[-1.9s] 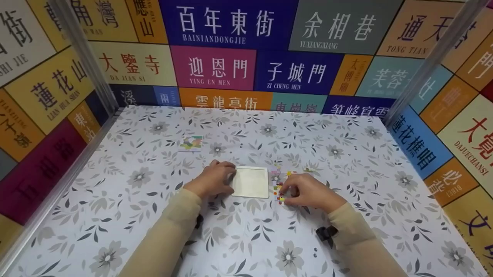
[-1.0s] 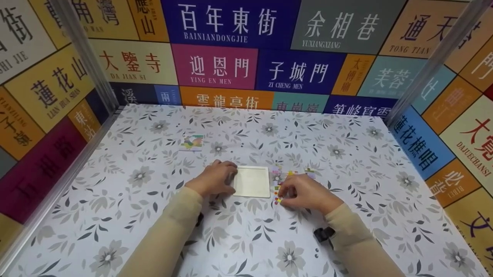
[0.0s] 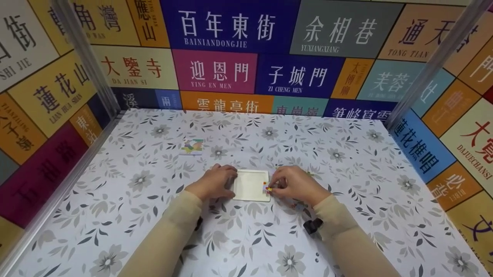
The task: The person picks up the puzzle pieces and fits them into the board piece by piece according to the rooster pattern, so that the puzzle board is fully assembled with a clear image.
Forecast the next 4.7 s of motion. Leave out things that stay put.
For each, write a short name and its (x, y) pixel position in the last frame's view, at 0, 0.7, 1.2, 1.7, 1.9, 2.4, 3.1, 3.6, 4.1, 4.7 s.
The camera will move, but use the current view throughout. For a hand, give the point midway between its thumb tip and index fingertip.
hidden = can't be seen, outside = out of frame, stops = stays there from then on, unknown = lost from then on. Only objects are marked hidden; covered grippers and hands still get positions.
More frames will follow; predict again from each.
yellow and red puzzle piece: (267, 188) (252, 182) (244, 179) stops
right hand: (276, 186) (260, 179) (251, 175) (249, 173) (249, 172) (252, 171) (275, 178) (287, 181) (296, 186) (305, 199)

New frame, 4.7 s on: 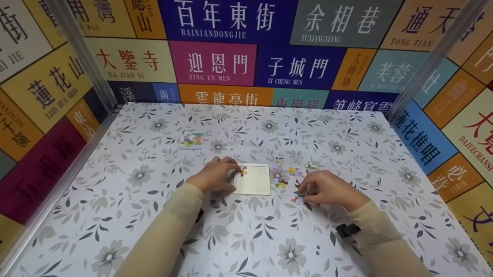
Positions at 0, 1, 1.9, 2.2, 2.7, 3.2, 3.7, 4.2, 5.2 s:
light blue and red puzzle piece: (298, 200) (300, 200) (304, 210) (305, 209) (300, 202) (291, 193) (272, 178) (257, 172) (250, 170)
right hand: (306, 192) (307, 194) (308, 204) (310, 205) (306, 198) (297, 188) (277, 173) (262, 168) (256, 169)

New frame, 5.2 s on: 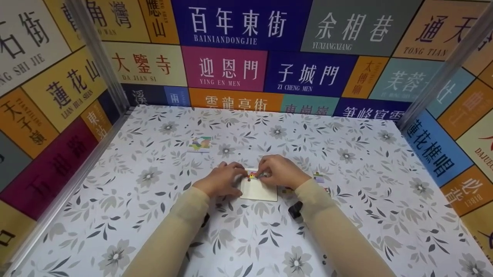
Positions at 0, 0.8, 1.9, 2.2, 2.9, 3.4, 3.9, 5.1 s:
red and green puzzle piece: hidden hidden (325, 207) (325, 207) (326, 206) (326, 208) (325, 205) (294, 182)
right hand: (264, 174) (277, 174) (311, 182) (318, 184) (331, 197) (334, 205) (331, 202) (302, 181)

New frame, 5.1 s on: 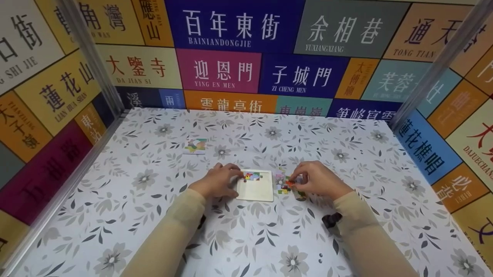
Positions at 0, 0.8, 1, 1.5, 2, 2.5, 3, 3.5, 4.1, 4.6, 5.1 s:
red and green puzzle piece: (290, 182) (268, 178) (265, 178) stops
right hand: (297, 180) (275, 176) (272, 175) (270, 175) (269, 175) (275, 173) (281, 174) (286, 178) (290, 187) (290, 191) (291, 191)

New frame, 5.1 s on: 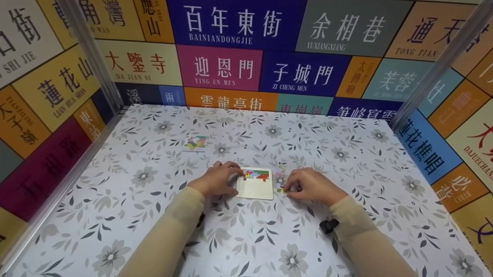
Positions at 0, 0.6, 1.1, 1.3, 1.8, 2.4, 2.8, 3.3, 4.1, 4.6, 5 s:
purple, green and yellow puzzle piece: (282, 189) (281, 191) (281, 191) (281, 191) (280, 190) (268, 188) (252, 186) (245, 184) stops
right hand: (290, 190) (289, 190) (288, 189) (288, 188) (287, 188) (275, 185) (258, 182) (252, 180) stops

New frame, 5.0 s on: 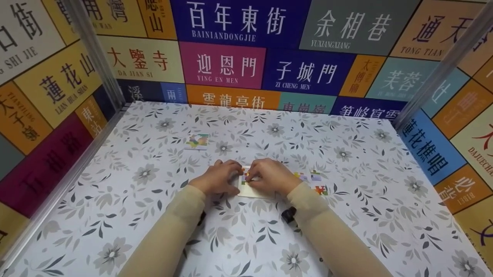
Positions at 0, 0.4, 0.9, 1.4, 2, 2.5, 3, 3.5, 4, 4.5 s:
green multicolored puzzle piece: hidden hidden hidden hidden (304, 191) (304, 191) (303, 192) (301, 192) (288, 189) (270, 185)
right hand: (253, 178) (260, 178) (282, 179) (298, 181) (308, 187) (310, 189) (310, 189) (308, 189) (296, 186) (279, 183)

